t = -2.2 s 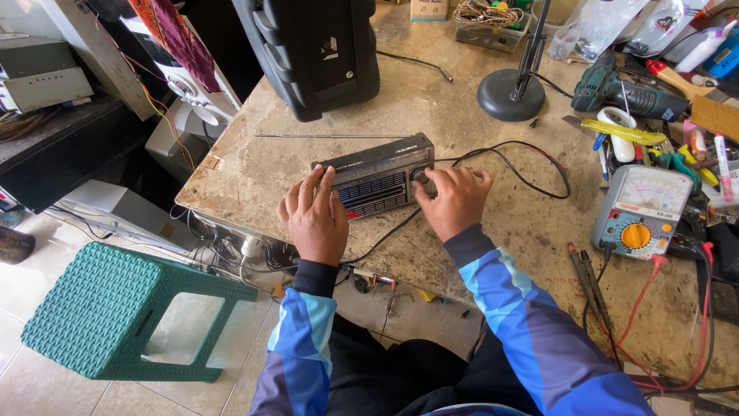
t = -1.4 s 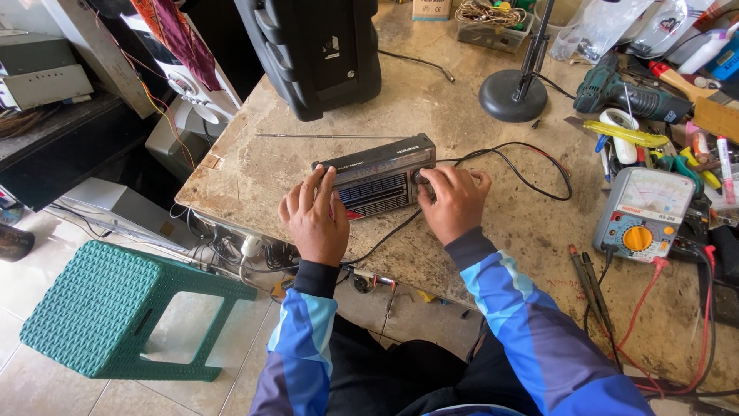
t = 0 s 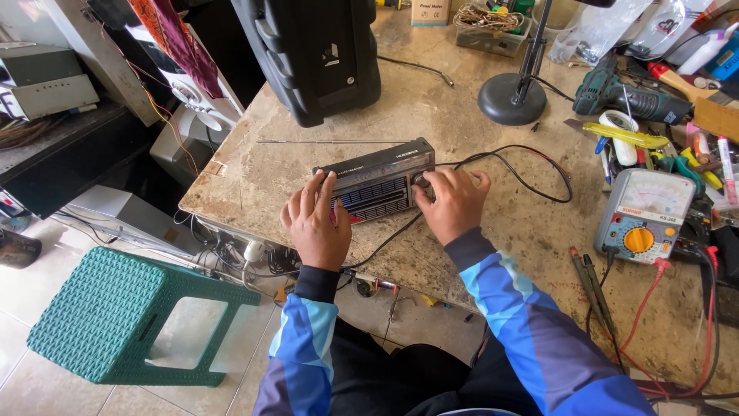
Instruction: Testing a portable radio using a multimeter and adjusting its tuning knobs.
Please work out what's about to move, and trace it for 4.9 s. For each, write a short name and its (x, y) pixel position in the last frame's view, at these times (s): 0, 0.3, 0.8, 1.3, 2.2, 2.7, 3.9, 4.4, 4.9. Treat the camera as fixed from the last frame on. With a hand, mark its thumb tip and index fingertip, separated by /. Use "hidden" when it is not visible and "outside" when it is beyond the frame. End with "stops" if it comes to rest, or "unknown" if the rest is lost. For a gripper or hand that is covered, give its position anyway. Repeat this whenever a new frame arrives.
black portable radio with antenna: (374, 181) (375, 181) (376, 182) (378, 191) (368, 242) (399, 235) (497, 231) (490, 242) (529, 228)
left hand: (338, 205)/(333, 175) (338, 207)/(333, 175) (333, 207)/(310, 174) (339, 219)/(313, 200) (343, 261)/(323, 272) (356, 258)/(348, 268) (469, 229)/(460, 198) (458, 232)/(453, 204) (471, 222)/(488, 193)
right hand: (418, 184)/(427, 177) (419, 185)/(426, 177) (418, 184)/(430, 168) (436, 171)/(442, 170) (426, 270)/(439, 251) (456, 303)/(463, 284) (516, 263)/(513, 256) (491, 269)/(489, 261) (526, 319)/(537, 304)

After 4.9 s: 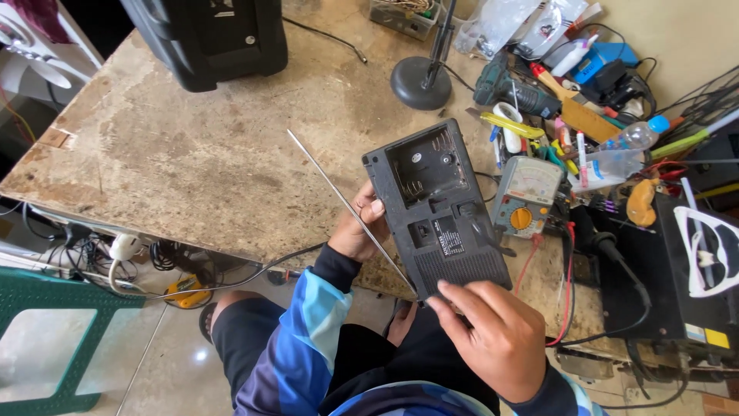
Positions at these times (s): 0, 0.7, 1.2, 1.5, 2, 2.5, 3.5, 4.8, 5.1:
black portable radio with antenna: (436, 210) (435, 214) (439, 212) (440, 215) (426, 210) (393, 202) (355, 207) (348, 213) (338, 215)
left hand: (382, 204)/(399, 175) (395, 217)/(395, 182) (389, 209)/(399, 176) (390, 211)/(403, 177) (378, 208)/(388, 175) (340, 215)/(342, 178) (338, 235)/(309, 195) (321, 239)/(258, 195) (316, 233)/(271, 203)
right hand: (434, 299)/(444, 284) (436, 308)/(437, 240) (439, 307)/(443, 257) (443, 311)/(444, 264) (439, 300)/(442, 264) (414, 297)/(446, 262) (377, 242)/(374, 237) (393, 286)/(400, 259) (382, 290)/(397, 250)

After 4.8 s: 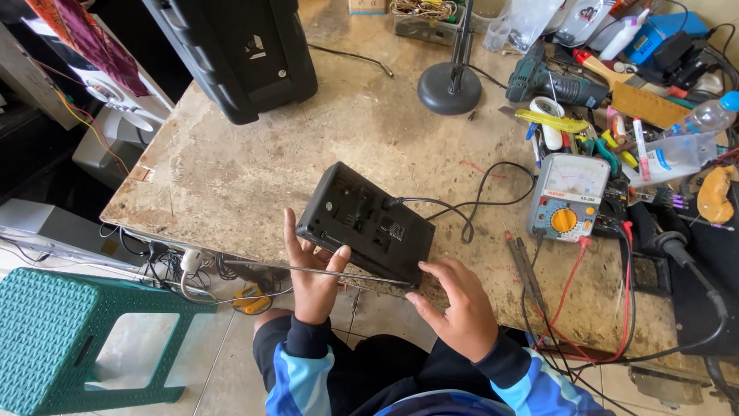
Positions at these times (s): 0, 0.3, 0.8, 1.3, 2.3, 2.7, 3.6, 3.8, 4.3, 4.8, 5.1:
black portable radio with antenna: (367, 224) (358, 226) (343, 193) (348, 181) (343, 177) stops
left hand: (343, 249)/(286, 212) (337, 244)/(297, 219) (305, 216)/(278, 203) (300, 196)/(286, 196) (293, 181)/(275, 170) stops
right hand: (414, 294)/(421, 267) (404, 297)/(419, 258) (391, 177)/(404, 160) (395, 173)/(411, 160) (391, 181)/(391, 171) (389, 188)/(398, 183) (393, 192)/(395, 185) (393, 189)/(400, 183) stops

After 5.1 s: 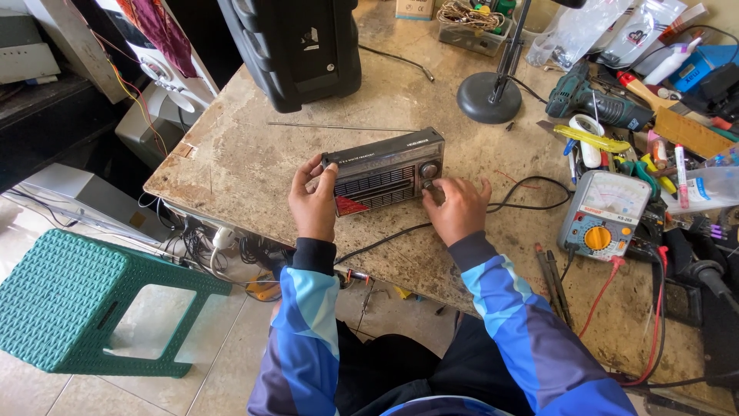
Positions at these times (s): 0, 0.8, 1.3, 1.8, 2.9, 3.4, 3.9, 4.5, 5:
right hand: (427, 193)/(437, 185) (426, 191)/(437, 189) (426, 178)/(436, 168) (424, 173)/(439, 175) (423, 177)/(435, 163) stops

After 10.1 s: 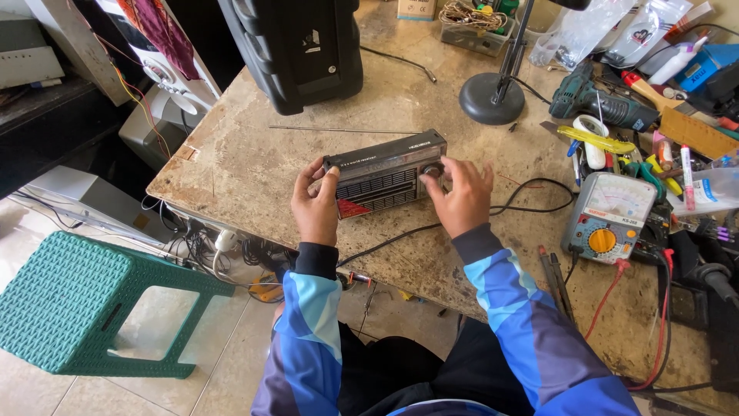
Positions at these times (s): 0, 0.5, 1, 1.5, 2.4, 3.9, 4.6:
left hand: (337, 170)/(322, 158) (335, 170)/(321, 159) (337, 170)/(323, 159) (337, 171)/(322, 160) (333, 164)/(320, 157) (315, 141)/(314, 136) (325, 137)/(321, 131)
right hand: (425, 175)/(440, 169) (424, 182)/(441, 174) (430, 196)/(436, 188) (427, 195)/(440, 185) (443, 199)/(449, 189) (430, 191)/(432, 179) (429, 193)/(426, 181)

